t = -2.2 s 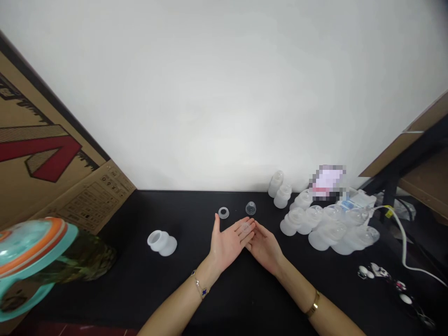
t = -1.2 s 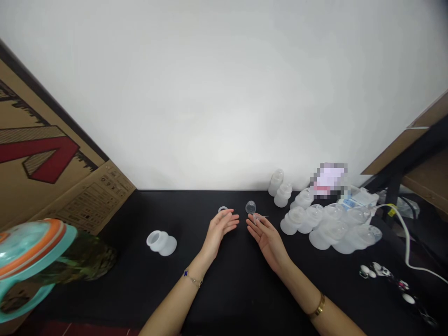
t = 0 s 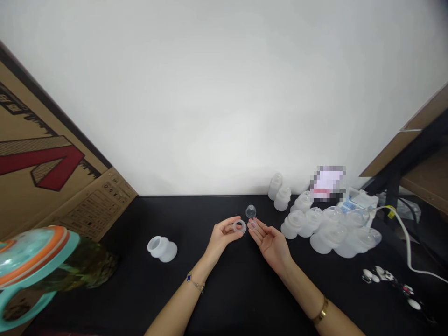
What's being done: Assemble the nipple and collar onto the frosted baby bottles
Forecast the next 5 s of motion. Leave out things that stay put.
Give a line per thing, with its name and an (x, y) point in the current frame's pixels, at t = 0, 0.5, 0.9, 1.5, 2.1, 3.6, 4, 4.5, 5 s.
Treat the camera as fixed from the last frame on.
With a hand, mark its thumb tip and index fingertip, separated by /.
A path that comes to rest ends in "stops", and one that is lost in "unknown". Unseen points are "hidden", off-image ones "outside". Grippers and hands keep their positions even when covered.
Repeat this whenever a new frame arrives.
clear silicone nipple: (253, 224) (254, 225) (253, 227) (255, 226) (256, 226) (246, 229) stops
frosted collar ring: (239, 227) (240, 226) (241, 226) (232, 219) (237, 221) (245, 230) stops
left hand: (243, 234)/(240, 218) (244, 235)/(240, 217) (244, 235)/(239, 220) (228, 217)/(238, 212) (233, 223)/(236, 214) (246, 235)/(246, 222) (246, 236)/(246, 223) (247, 236)/(247, 223) (249, 239)/(250, 226)
right hand: (263, 229)/(255, 218) (263, 229)/(256, 217) (262, 228)/(255, 218) (263, 226)/(256, 218) (263, 226)/(256, 217) (260, 220)/(246, 221) (260, 220)/(247, 221) (256, 225)/(247, 223) (250, 230)/(246, 225)

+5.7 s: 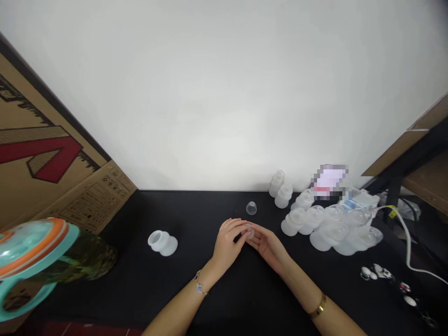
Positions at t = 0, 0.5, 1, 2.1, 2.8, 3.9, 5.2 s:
clear silicone nipple: (250, 232) (249, 233) (249, 232) (247, 227) (248, 225) (245, 219) (247, 223)
frosted collar ring: (249, 233) (249, 234) (248, 233) (247, 228) stops
left hand: (248, 232)/(251, 227) (247, 231)/(251, 228) (246, 230)/(250, 228) (241, 221)/(243, 220) (247, 226)/(247, 225) (246, 226)/(244, 220) (245, 227)/(245, 222)

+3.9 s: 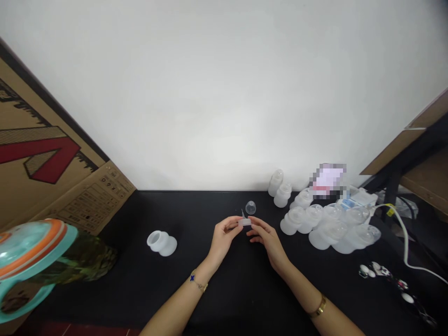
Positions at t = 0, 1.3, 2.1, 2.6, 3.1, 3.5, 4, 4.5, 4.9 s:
right hand: (251, 224)/(248, 218) (245, 228)/(243, 226) (245, 229)/(243, 233) (244, 231)/(242, 233) (244, 232)/(242, 234) (250, 224)/(250, 223) (246, 229)/(246, 222) stops

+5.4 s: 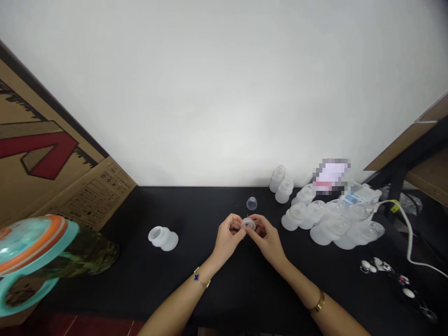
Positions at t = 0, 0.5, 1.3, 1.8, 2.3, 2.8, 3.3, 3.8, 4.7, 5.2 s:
left hand: (248, 226)/(243, 225) (247, 228)/(243, 227) (247, 223)/(244, 222) (247, 222)/(247, 223) (249, 225)/(247, 225) (250, 225)/(250, 228) (251, 226)/(251, 231) (246, 226)/(246, 230) (244, 224)/(244, 229) (247, 225)/(249, 229)

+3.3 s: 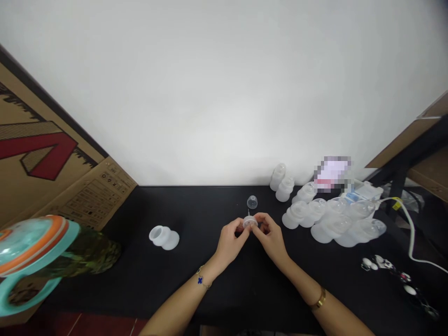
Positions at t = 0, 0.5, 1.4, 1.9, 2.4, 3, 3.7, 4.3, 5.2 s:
left hand: (251, 225)/(252, 229) (246, 225)/(246, 229) (245, 222)/(245, 228) (248, 223)/(249, 228) (245, 225)/(244, 229) (246, 223)/(248, 226) (246, 224)/(243, 232) stops
right hand: (252, 224)/(253, 221) (249, 224)/(248, 220) (248, 223)/(247, 222) (249, 223)/(247, 225) (249, 225)/(247, 223) (248, 224)/(247, 225) (249, 225)/(250, 231) stops

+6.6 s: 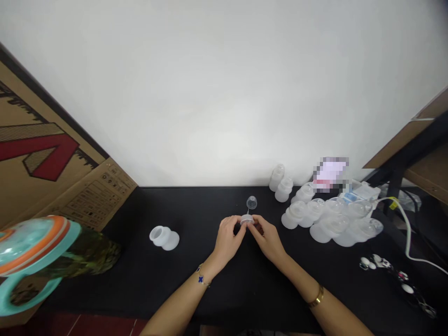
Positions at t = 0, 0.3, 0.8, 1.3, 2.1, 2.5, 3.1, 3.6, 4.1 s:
right hand: (249, 223)/(247, 221) (249, 224)/(247, 222) (249, 224)/(247, 224) (249, 223)/(247, 225) (249, 224)/(247, 226) (248, 225)/(245, 223) (248, 224)/(246, 223) (248, 225)/(248, 227) (248, 224)/(250, 231)

